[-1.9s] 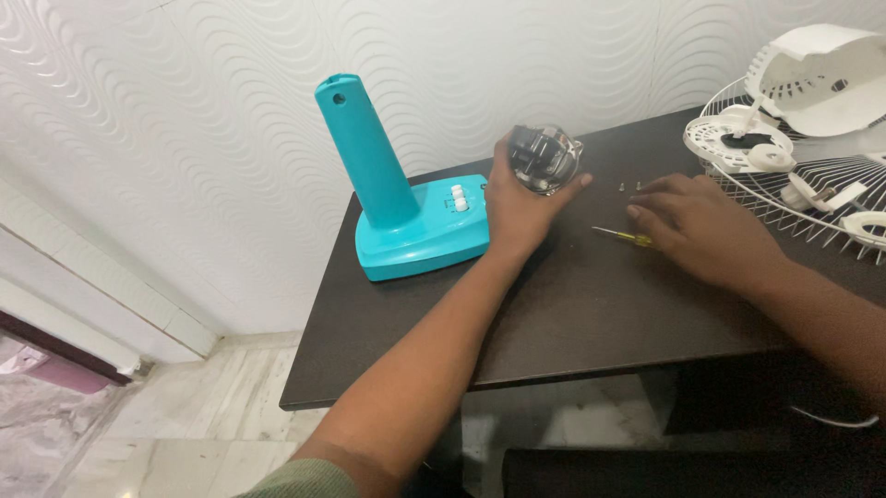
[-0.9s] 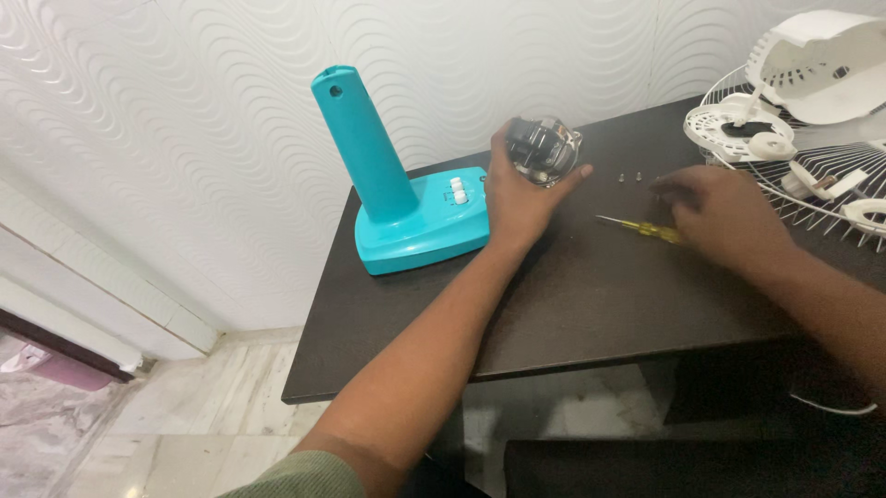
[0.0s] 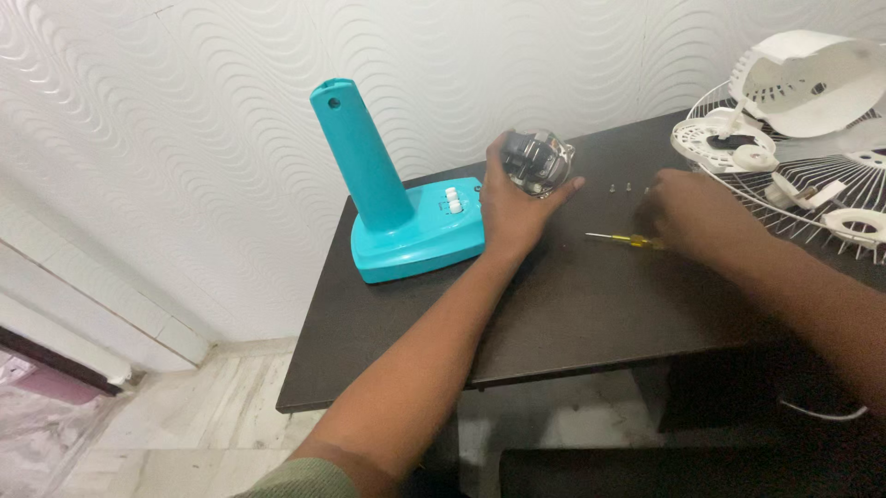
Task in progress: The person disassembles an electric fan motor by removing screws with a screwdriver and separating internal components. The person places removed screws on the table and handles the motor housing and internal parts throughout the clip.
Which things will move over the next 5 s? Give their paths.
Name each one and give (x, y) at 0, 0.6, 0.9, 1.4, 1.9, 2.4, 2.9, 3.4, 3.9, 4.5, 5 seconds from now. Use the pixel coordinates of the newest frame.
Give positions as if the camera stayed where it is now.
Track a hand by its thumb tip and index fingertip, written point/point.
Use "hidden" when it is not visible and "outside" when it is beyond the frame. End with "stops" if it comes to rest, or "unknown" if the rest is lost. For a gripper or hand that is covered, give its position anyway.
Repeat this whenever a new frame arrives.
black and silver fan motor: (536, 162) (534, 160) (530, 154) (541, 156) (552, 161) (554, 163) (555, 163) (559, 161) (567, 177) (535, 161) (536, 156)
small metal screw: hidden hidden hidden hidden (632, 206) (633, 200) (591, 189) (596, 176) (606, 170) (650, 158) (582, 169)
left hand: (582, 183)/(510, 134) (578, 180)/(511, 140) (565, 175)/(509, 144) (567, 189)/(519, 134) (572, 198)/(529, 131) (575, 196)/(533, 142) (581, 191)/(521, 139) (585, 199)/(533, 134) (583, 218)/(549, 136) (583, 183)/(509, 144) (583, 183)/(510, 149)
right hand: (660, 224)/(642, 222) (646, 232)/(641, 227) (645, 221)/(649, 210) (643, 218)/(642, 211) (643, 219)/(639, 209) (638, 207)/(636, 195) (598, 194)/(596, 188) (603, 186)/(594, 170) (617, 186)/(607, 163) (655, 170)/(652, 159) (594, 182)/(596, 167)

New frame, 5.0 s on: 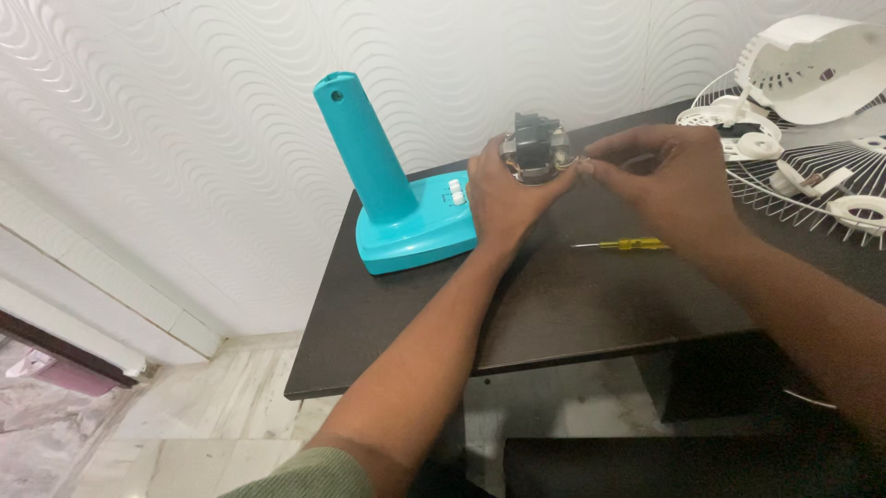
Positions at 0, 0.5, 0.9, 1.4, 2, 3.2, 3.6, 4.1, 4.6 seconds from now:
yellow screwdriver: (626, 243) (626, 243) (626, 243) (626, 243) (626, 243) (626, 243) (631, 212) (606, 140) (591, 143)
small metal screw: (580, 158) (555, 151) (549, 150) hidden hidden hidden hidden hidden hidden
right hand: (591, 170)/(593, 156) (562, 160)/(563, 146) (557, 159)/(557, 149) (560, 164)/(560, 154) (559, 165)/(557, 155) (613, 213)/(624, 198) (658, 222)/(666, 207) (660, 144)/(644, 129) (642, 146)/(626, 126)

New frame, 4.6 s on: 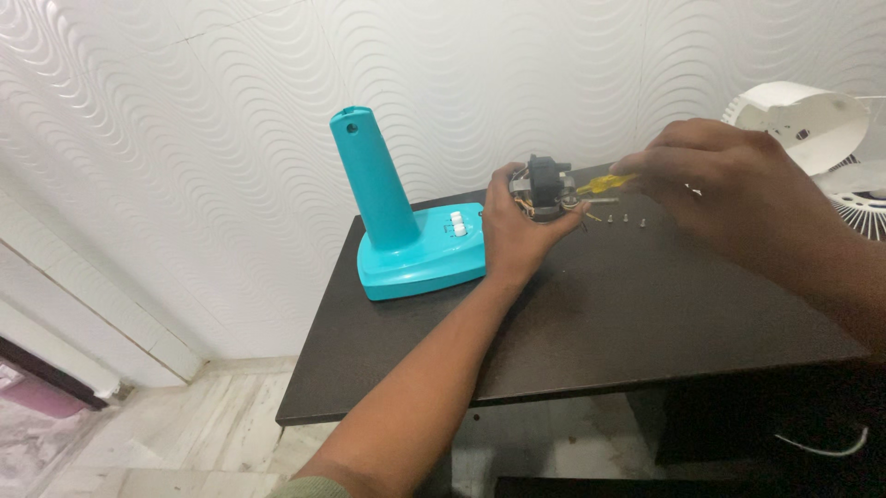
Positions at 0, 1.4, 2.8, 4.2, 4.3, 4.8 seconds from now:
black and silver fan motor: (545, 187) (557, 200) (563, 200) (567, 204) (565, 205) (558, 199)
yellow screwdriver: (604, 184) (617, 208) (628, 215) (612, 220) (625, 218) (622, 211)
left hand: (586, 207)/(520, 166) (591, 227)/(537, 169) (595, 228)/(543, 168) (595, 235)/(547, 172) (594, 235)/(546, 171) (592, 226)/(539, 169)
right hand: (651, 189)/(636, 169) (621, 226)/(657, 208) (627, 229)/(657, 219) (621, 232)/(649, 216) (626, 239)/(643, 208) (627, 231)/(650, 202)

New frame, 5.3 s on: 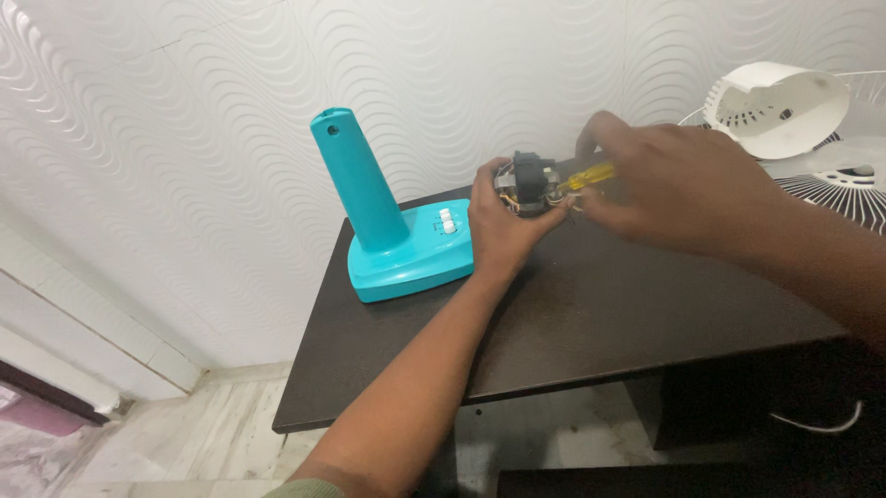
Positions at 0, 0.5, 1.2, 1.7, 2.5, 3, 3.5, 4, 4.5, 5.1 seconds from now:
black and silver fan motor: (529, 184) (529, 184) (527, 184) (529, 184) (531, 184) (535, 186) (537, 188) (541, 189) (548, 194) (574, 205)
yellow screwdriver: (587, 177) (574, 179) (583, 178) (585, 181) (589, 187) (592, 189) (592, 193) (593, 190) (600, 203) (614, 220)
left hand: (571, 201)/(507, 161) (569, 201)/(506, 162) (569, 201)/(506, 162) (570, 202)/(506, 160) (571, 206)/(508, 162) (575, 209)/(514, 162) (573, 211)/(518, 163) (575, 215)/(518, 163) (578, 222)/(528, 164) (598, 237)/(555, 167)
right hand: (595, 193)/(605, 164) (589, 178)/(607, 167) (589, 193)/(609, 170) (592, 202)/(615, 171) (588, 202)/(620, 184) (589, 209)/(610, 184) (592, 203)/(621, 192) (590, 207)/(597, 192) (600, 215)/(604, 203) (610, 224)/(635, 229)

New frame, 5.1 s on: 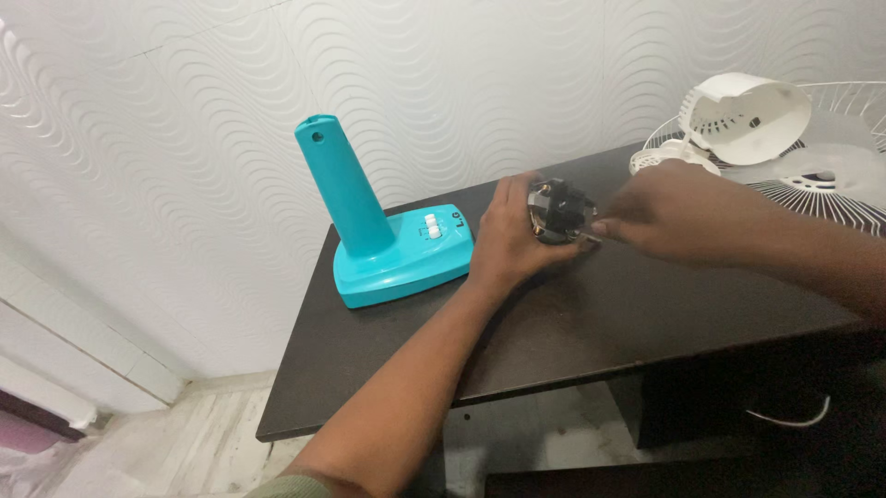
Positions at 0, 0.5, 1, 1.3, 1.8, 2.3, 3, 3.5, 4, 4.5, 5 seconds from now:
black and silver fan motor: (559, 212) (556, 204) (516, 183) (520, 186) (544, 195) (556, 209) (559, 208) (559, 209) (545, 203) (546, 208) (551, 208)
yellow screwdriver: (598, 225) (617, 207) (573, 176) (568, 176) (589, 192) (611, 207) (610, 206) (598, 208) (603, 213) (588, 220) (595, 225)
left hand: (583, 243)/(540, 175) (582, 233)/(539, 171) (562, 199)/(502, 163) (567, 206)/(509, 166) (576, 224)/(526, 169) (578, 242)/(544, 169) (575, 243)/(545, 177) (574, 243)/(544, 176) (568, 236)/(533, 174) (570, 238)/(532, 177) (570, 237)/(540, 177)
right hand: (594, 229)/(618, 234) (613, 215)/(624, 203) (592, 173)/(594, 160) (584, 174)/(587, 166) (601, 194)/(619, 186) (635, 220)/(641, 202) (617, 221)/(608, 207) (603, 216)/(613, 210) (603, 226)/(612, 210) (596, 229)/(599, 222) (598, 232)/(611, 226)

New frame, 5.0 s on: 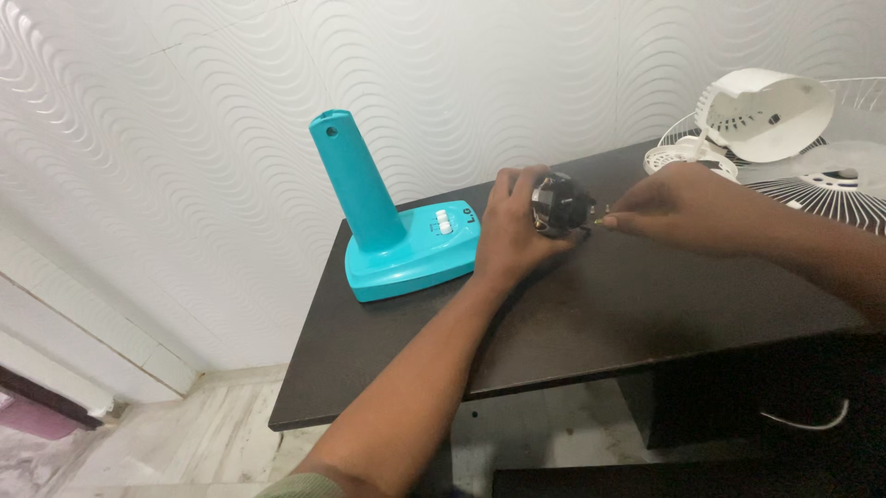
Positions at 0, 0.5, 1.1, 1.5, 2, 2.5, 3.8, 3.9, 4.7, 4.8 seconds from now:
black and silver fan motor: (561, 203) (551, 199) (548, 202) (549, 203) (553, 203) (555, 203) (527, 184) (529, 184) (545, 201) (548, 201)
yellow screwdriver: (605, 221) (640, 166) (615, 182) (616, 184) (606, 184) (622, 182) (589, 181) (589, 183) (597, 203) (600, 209)
left hand: (579, 233)/(549, 172) (574, 223)/(538, 163) (570, 225)/(537, 167) (570, 227)/(537, 169) (566, 228)/(543, 172) (567, 231)/(541, 169) (570, 202)/(510, 162) (570, 204)/(511, 161) (567, 228)/(535, 170) (567, 231)/(536, 171)
right hand: (607, 228)/(621, 222) (640, 176)/(638, 166) (614, 197)/(613, 183) (620, 202)/(609, 182) (608, 198)/(604, 180) (617, 192)/(611, 181) (601, 191)/(586, 179) (602, 194)/(587, 181) (597, 213)/(592, 200) (598, 224)/(588, 206)

